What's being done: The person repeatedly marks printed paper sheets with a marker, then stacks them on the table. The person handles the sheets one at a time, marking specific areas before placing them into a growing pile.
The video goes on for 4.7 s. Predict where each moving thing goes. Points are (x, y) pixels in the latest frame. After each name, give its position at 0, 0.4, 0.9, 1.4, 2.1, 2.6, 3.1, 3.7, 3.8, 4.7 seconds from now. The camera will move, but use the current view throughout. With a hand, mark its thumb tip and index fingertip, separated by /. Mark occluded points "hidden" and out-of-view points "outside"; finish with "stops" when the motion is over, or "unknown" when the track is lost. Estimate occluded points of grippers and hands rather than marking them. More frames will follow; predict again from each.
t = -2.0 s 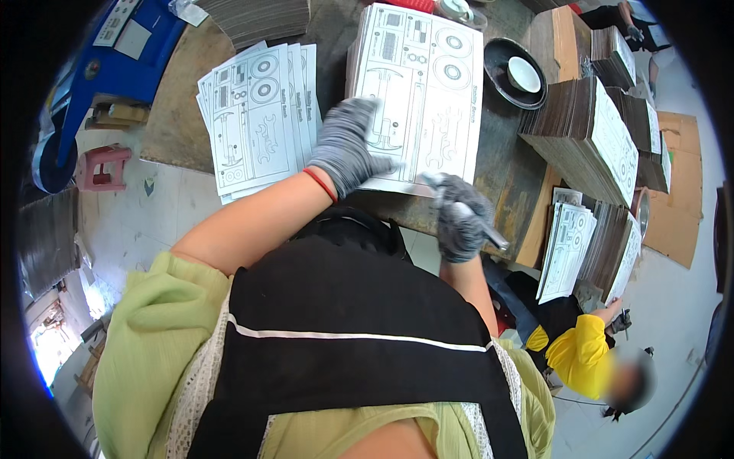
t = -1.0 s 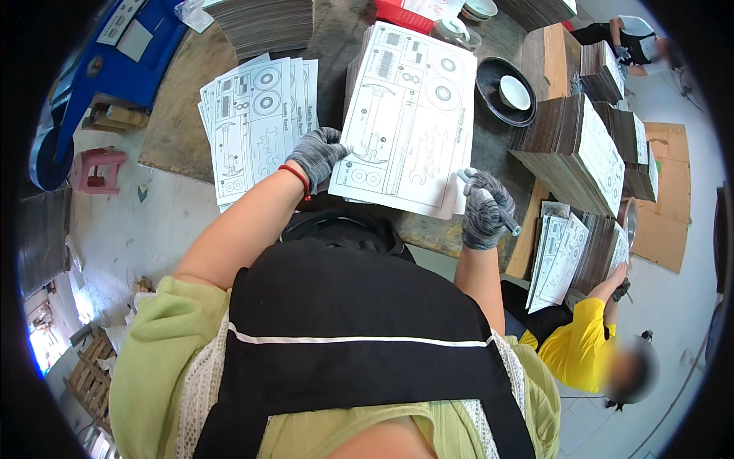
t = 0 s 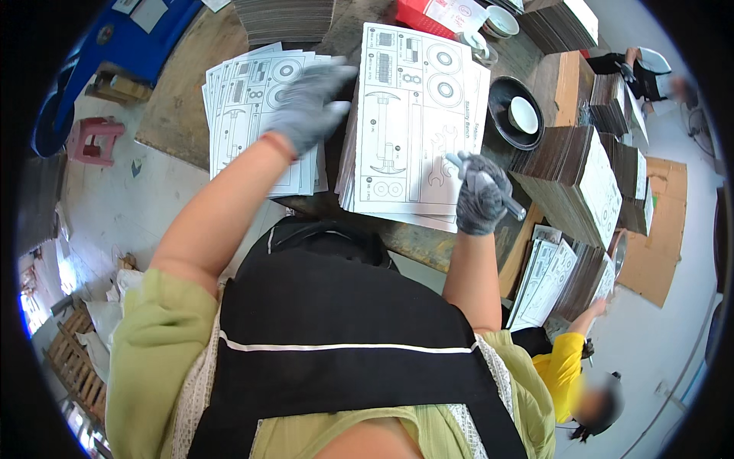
silver marker: (489, 188) (459, 124) (430, 256) (480, 250) (460, 147) (417, 266) (479, 259) (474, 220) (472, 190) (412, 261)
printed paper sheet: (413, 118) (413, 118) (413, 118) (365, 93) (277, 109) (277, 109) (277, 109) hidden hidden hidden
printed paper sheet: hidden hidden hidden (416, 137) (416, 137) (416, 137) (405, 130) (272, 115) stops
left hand: (342, 105)/(352, 71) (406, 103)/(412, 83) (399, 101)/(412, 79) (307, 60)/(298, 58) (410, 127)/(417, 102) (404, 122)/(414, 97) (368, 129)/(356, 106) (255, 101)/(244, 80) (324, 90)/(321, 60) (399, 97)/(411, 77)
right hand: (486, 175)/(470, 161) (444, 110)/(438, 111) (410, 231)/(413, 220) (475, 241)/(462, 230) (449, 128)/(442, 128) (403, 237)/(401, 227) (473, 247)/(462, 241) (471, 210)/(456, 195) (470, 178)/(454, 166) (396, 240)/(394, 235)

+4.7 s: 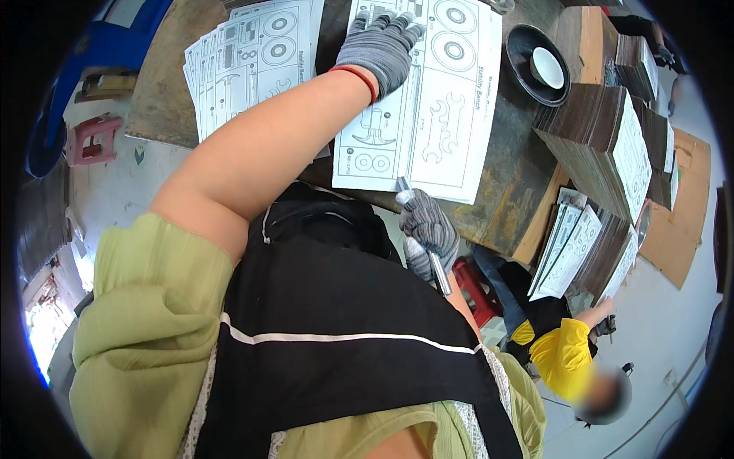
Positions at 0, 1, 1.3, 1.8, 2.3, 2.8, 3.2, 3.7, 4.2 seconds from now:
silver marker: (425, 239) (495, 143) (474, 103) (423, 220) (492, 235) (485, 225) (494, 190) (487, 96) (441, 228)
printed paper sheet: hidden (419, 89) (419, 89) (419, 89) (411, 88) (284, 64) (235, 81) stops
left hand: (404, 47)/(417, 24) (328, 31)/(327, 2) (408, 60)/(414, 33) (409, 62)/(417, 36) (366, 86)/(349, 73) (228, 75)/(223, 64) (369, 93)/(382, 50) (409, 83)/(414, 50) (406, 80)/(414, 46)
right hand: (407, 215)/(405, 209) (498, 126)/(478, 132) (464, 78)/(452, 84) (404, 189)/(399, 182) (477, 214)/(470, 219) (471, 207)/(461, 203) (484, 177)/(474, 163) (476, 71)/(465, 77) (420, 200)/(420, 186)

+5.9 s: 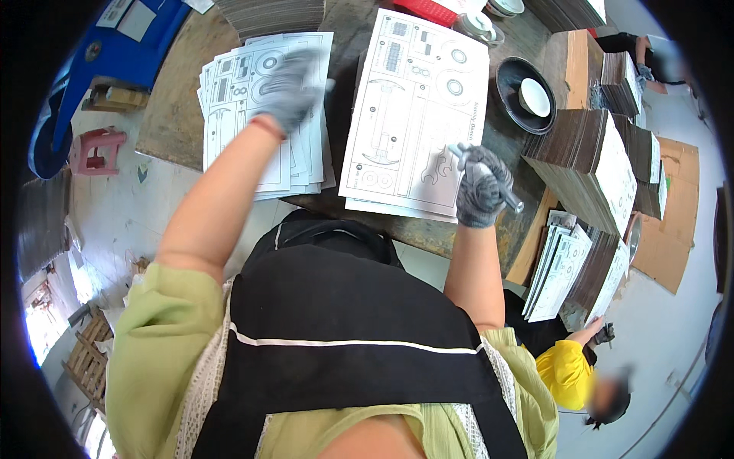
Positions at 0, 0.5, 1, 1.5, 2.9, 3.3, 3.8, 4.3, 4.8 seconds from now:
silver marker: (487, 179) (447, 144) (441, 242) (473, 237) (422, 265) (480, 254) (477, 243) (495, 228) (494, 230)
printed paper sheet: (415, 112) (415, 112) (415, 112) (294, 95) (258, 130) stops
printed paper sheet: hidden hidden hidden (424, 132) (424, 132) (419, 131) (346, 115) (411, 123) (423, 131)
left hand: (323, 84)/(325, 53) (411, 91)/(421, 67) (405, 85)/(409, 55) (238, 97)/(235, 84) (393, 221)/(396, 153) (361, 161)/(352, 154) (281, 146)/(284, 130) (349, 156)/(352, 147) (354, 158)/(355, 146)
right hand: (480, 156)/(470, 159) (430, 124)/(424, 119) (414, 222)/(414, 217) (461, 220)/(454, 216) (399, 254)/(402, 244) (467, 240)/(459, 235) (466, 228)/(456, 227) (489, 211)/(478, 205) (486, 208)/(477, 206)

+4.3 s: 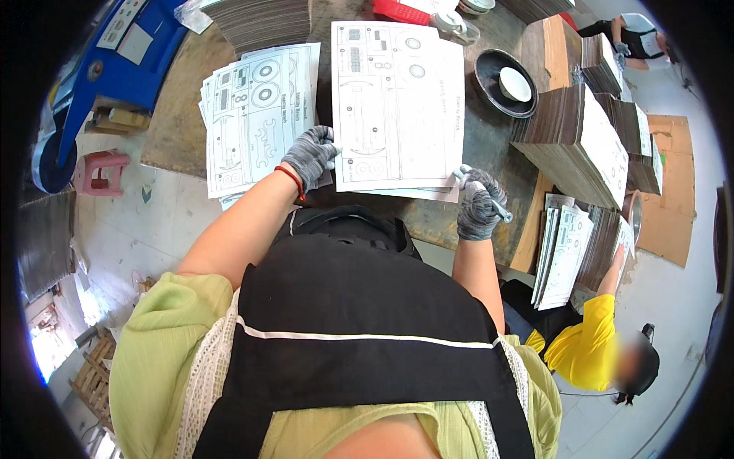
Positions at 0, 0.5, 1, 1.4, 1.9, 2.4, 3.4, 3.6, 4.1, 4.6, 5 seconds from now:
silver marker: (485, 197) (485, 200) (452, 208) (469, 197) (445, 108) (419, 197) (466, 202) (471, 190) (448, 111) (416, 232) (465, 212)
printed paper sheet: (390, 106) (400, 109) (355, 107) (252, 121) (251, 104) (251, 104) hidden hidden hidden hidden hidden
printed paper sheet: hidden hidden (400, 109) (400, 109) (400, 109) (400, 109) (280, 105) (264, 127) (254, 126) stops
left hand: (340, 148)/(341, 140) (344, 147)/(344, 137) (281, 139)/(286, 123) (242, 139)/(232, 116) (397, 88)/(407, 70) (396, 87)/(406, 70) (229, 108)/(224, 102) (226, 119)/(209, 110) (397, 199)/(403, 144) (396, 195)/(392, 134) (362, 145)/(350, 128)
right hand: (477, 181)/(465, 178) (473, 179)/(465, 179) (435, 191)/(444, 189) (451, 181)/(451, 179) (438, 91)/(435, 109) (395, 175)/(391, 161) (448, 188)/(444, 192) (456, 179)/(452, 178) (442, 99)/(431, 95) (394, 209)/(392, 203) (446, 201)/(441, 201)

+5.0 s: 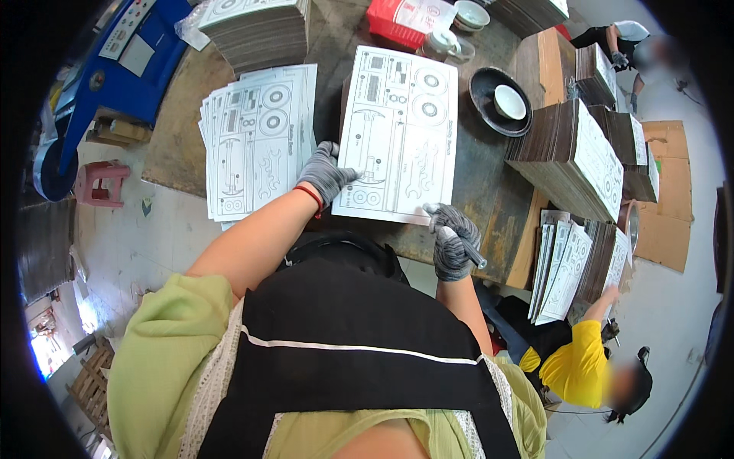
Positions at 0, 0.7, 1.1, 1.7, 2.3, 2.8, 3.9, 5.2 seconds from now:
silver marker: (459, 239) (468, 225) (461, 218) (465, 206) (436, 148) (415, 255) (449, 148) (464, 232)
printed paper sheet: (398, 133) (397, 130) (383, 132) (251, 144) (251, 144) (251, 144) hidden hidden
left hand: (360, 171)/(349, 152) (348, 169)/(344, 158) (333, 173)/(335, 159) (292, 186)/(277, 149) (387, 223)/(387, 170) (387, 219)/(382, 170) (370, 213)/(373, 155) (343, 164)/(335, 164)
right hand: (440, 228)/(435, 228) (451, 214)/(446, 211) (447, 204)/(442, 208) (450, 195)/(445, 194) (415, 128)/(413, 126) (394, 241)/(391, 227) (446, 133)/(436, 138) (449, 213)/(442, 218)

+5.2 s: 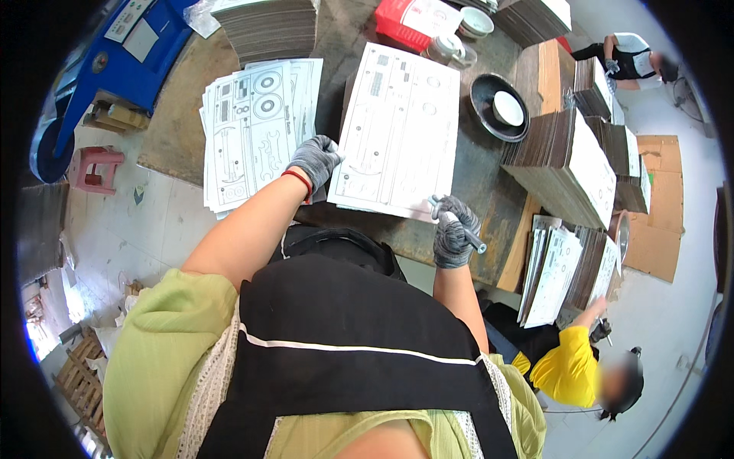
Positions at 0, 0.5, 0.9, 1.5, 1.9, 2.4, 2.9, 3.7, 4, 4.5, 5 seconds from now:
silver marker: (461, 227) (454, 216) (451, 148) (404, 252) (455, 241) (455, 225) (453, 177) (409, 248) (446, 234) (450, 225) (456, 209)
printed paper sheet: (396, 131) (262, 134) (259, 132) (259, 132) (259, 132) (259, 132) hidden hidden hidden hidden hidden
printed paper sheet: hidden (401, 131) (401, 131) (401, 131) (392, 132) (348, 114) (266, 132) stops
printed paper sheet: hidden hidden hidden hidden hidden (399, 132) (399, 132) (399, 132) (402, 131) (369, 131) (331, 115)
left hand: (342, 158)/(334, 157) (218, 170)/(211, 162) (380, 214)/(385, 158) (384, 213)/(384, 161) (347, 172)/(336, 157) (289, 152)/(288, 136) (342, 204)/(341, 145) (384, 211)/(383, 159) (373, 180)/(358, 139) (324, 170)/(318, 154) (269, 158)/(271, 137)
right hand: (447, 208)/(439, 213) (439, 205)/(435, 203) (445, 132)/(433, 128) (383, 237)/(383, 224) (437, 222)/(431, 219) (445, 208)/(436, 211) (448, 160)/(433, 158) (387, 225)/(387, 217) (426, 217)/(419, 210) (439, 208)/(429, 209) (444, 195)/(437, 195)

